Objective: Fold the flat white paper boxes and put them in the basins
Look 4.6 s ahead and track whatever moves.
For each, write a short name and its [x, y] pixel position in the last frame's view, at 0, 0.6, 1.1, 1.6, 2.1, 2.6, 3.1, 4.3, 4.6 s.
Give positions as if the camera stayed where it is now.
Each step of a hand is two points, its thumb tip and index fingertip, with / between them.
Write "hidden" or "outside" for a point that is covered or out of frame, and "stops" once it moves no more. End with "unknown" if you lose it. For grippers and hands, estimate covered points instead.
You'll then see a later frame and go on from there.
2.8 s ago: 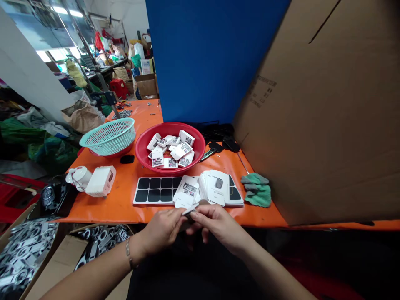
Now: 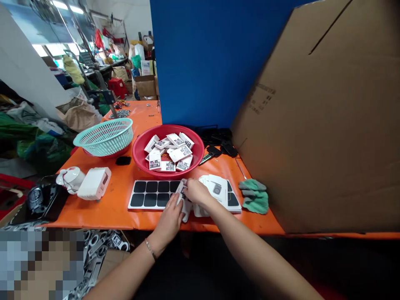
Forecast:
white printed paper box: [181, 193] [191, 193] [191, 203] [190, 227] [195, 275] [196, 289] [179, 151] [169, 153] [169, 153]
left hand: [180, 212]/[185, 200] [175, 193]/[187, 179] [183, 201]/[182, 210] [186, 224]/[176, 197] [186, 247]/[185, 239] [189, 254]/[186, 256] [175, 206]/[175, 196] [186, 207]/[190, 192] [180, 203]/[179, 215]
right hand: [181, 188]/[184, 186] [193, 195]/[192, 196] [198, 195]/[199, 186] [199, 216]/[196, 198] [196, 245]/[188, 235] [190, 251]/[192, 254] [197, 171]/[195, 165] [192, 200]/[190, 208] [198, 200]/[202, 186]

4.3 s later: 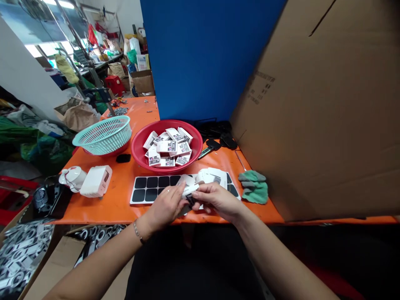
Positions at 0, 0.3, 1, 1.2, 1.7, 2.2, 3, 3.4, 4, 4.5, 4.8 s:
white printed paper box: [190, 194] [182, 198] [190, 241] [193, 247] [194, 265] [193, 261] [191, 223] [174, 143] stops
white printed paper box: hidden hidden [183, 194] [183, 194] [183, 194] [183, 194] [183, 194] [182, 192] [183, 185] [189, 218] [187, 218]
left hand: [186, 200]/[189, 185] [179, 196]/[179, 208] [186, 233]/[181, 210] [189, 234]/[184, 221] [188, 239]/[188, 238] [187, 237]/[183, 234] [167, 209]/[170, 204] [182, 204]/[181, 191] [173, 190]/[179, 177] [183, 217]/[187, 210] [178, 207]/[181, 217]
right hand: [191, 193]/[189, 201] [196, 193]/[200, 179] [200, 227]/[197, 209] [199, 229]/[194, 217] [195, 240]/[190, 234] [193, 238]/[193, 233] [195, 203]/[192, 199] [185, 187]/[183, 183] [189, 183]/[188, 186] [188, 207]/[187, 217] [194, 204]/[196, 190]

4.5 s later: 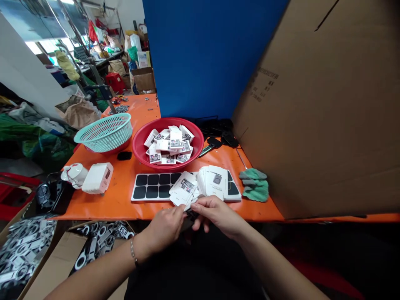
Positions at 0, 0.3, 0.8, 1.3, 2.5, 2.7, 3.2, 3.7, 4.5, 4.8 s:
white printed paper box: [190, 213] [188, 213] [191, 242] [199, 257] [157, 135] stops
white printed paper box: [184, 187] [184, 187] [184, 187] [184, 187] [182, 189] [183, 189] [184, 184] [188, 214] [187, 240] [189, 253]
left hand: [184, 213]/[188, 207] [179, 203]/[181, 213] [186, 231]/[183, 221] [190, 232]/[192, 225] [181, 201]/[179, 187] [181, 202]/[181, 188] [172, 190]/[180, 179] [183, 215]/[186, 220] [185, 226]/[184, 220] [184, 229]/[184, 231]
right hand: [189, 204]/[188, 214] [195, 200]/[197, 187] [195, 228]/[192, 215] [202, 234]/[197, 225] [184, 181]/[184, 178] [182, 180]/[185, 180] [186, 188]/[188, 190] [192, 204]/[187, 210] [193, 231]/[190, 215] [194, 231]/[195, 234]

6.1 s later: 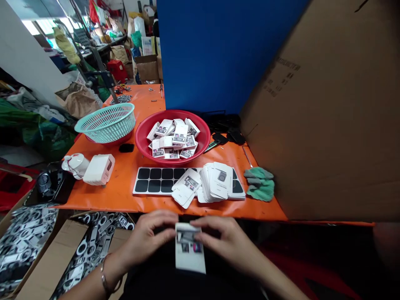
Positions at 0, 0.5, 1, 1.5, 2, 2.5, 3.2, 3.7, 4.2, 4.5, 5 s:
white printed paper box: [189, 247] [165, 126] stops
white printed paper box: [187, 186] [186, 182] [187, 187] [195, 193] [193, 220] [189, 244] [191, 254] [191, 256] [183, 130] stops
white printed paper box: hidden hidden hidden [192, 183] [192, 183] [192, 183] [192, 183] [192, 183] [192, 183] [185, 185] [185, 188]
left hand: [172, 226]/[175, 218] [184, 198]/[185, 184] [181, 191]/[181, 176] [192, 194]/[194, 195] [187, 209]/[181, 191] [185, 230]/[180, 225] [187, 230]/[189, 229] [184, 237]/[186, 237] [174, 191]/[171, 178] [181, 201]/[183, 185] [175, 189]/[183, 177]
right hand: [194, 228]/[189, 220] [188, 185]/[187, 179] [184, 177]/[190, 180] [200, 187]/[199, 189] [199, 209]/[199, 189] [195, 227]/[191, 221] [192, 230]/[185, 229] [192, 236]/[185, 234] [199, 165]/[196, 158] [190, 181]/[189, 179] [186, 186]/[188, 191]

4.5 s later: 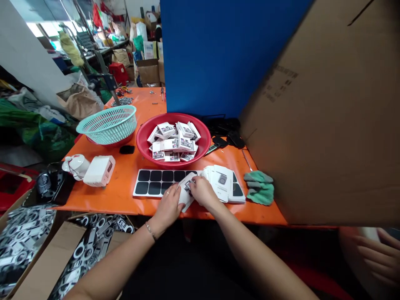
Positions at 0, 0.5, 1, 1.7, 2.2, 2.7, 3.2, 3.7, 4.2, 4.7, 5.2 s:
white printed paper box: [187, 188] [188, 191] [189, 204] [193, 235] [196, 253] [192, 256] [197, 229] [186, 131] stops
white printed paper box: hidden hidden hidden [191, 191] [191, 191] [191, 191] [191, 191] [189, 189] [190, 191] [193, 208] [190, 220]
left hand: [182, 204]/[184, 187] [176, 192]/[185, 180] [183, 201]/[185, 208] [187, 229]/[180, 204] [186, 229]/[186, 221] [183, 230]/[182, 230] [171, 209]/[172, 204] [185, 203]/[188, 188] [184, 200]/[184, 183] [185, 206]/[194, 190] [192, 219]/[193, 203]
right hand: [191, 184]/[190, 181] [188, 189]/[189, 194] [194, 196]/[193, 190] [197, 231]/[194, 209] [197, 231]/[190, 217] [185, 225]/[184, 227] [199, 206]/[195, 198] [191, 191]/[190, 184] [189, 188]/[192, 192] [197, 202]/[193, 211] [196, 202]/[193, 216]

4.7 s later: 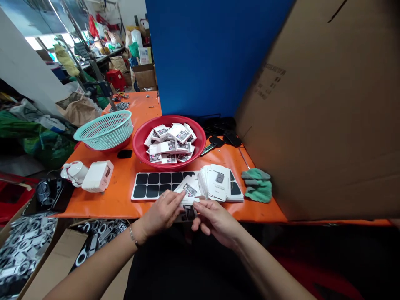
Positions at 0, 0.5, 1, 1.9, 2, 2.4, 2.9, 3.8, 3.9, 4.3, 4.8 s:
white printed paper box: [188, 209] [185, 221] [187, 215] [188, 243] [188, 235] [193, 254] [191, 257] [176, 138] [175, 156] stops
white printed paper box: [188, 187] [188, 187] [188, 187] [188, 187] [188, 187] [188, 187] [188, 187] [188, 187] [181, 192] [180, 191] [176, 197]
left hand: [181, 207]/[189, 191] [189, 220]/[189, 204] [180, 202]/[182, 212] [183, 222]/[179, 227] [182, 212]/[180, 218] [191, 229]/[189, 222] [187, 234]/[186, 229] [176, 196]/[176, 184] [181, 202]/[182, 188] [180, 201]/[181, 187] [169, 201]/[180, 187]
right hand: [191, 202]/[188, 212] [190, 203]/[188, 217] [192, 199]/[194, 187] [190, 223]/[193, 229] [190, 212]/[192, 219] [198, 230]/[197, 230] [190, 229]/[191, 231] [190, 174]/[188, 169] [187, 184]/[186, 179] [186, 186]/[187, 188] [185, 201]/[183, 205]

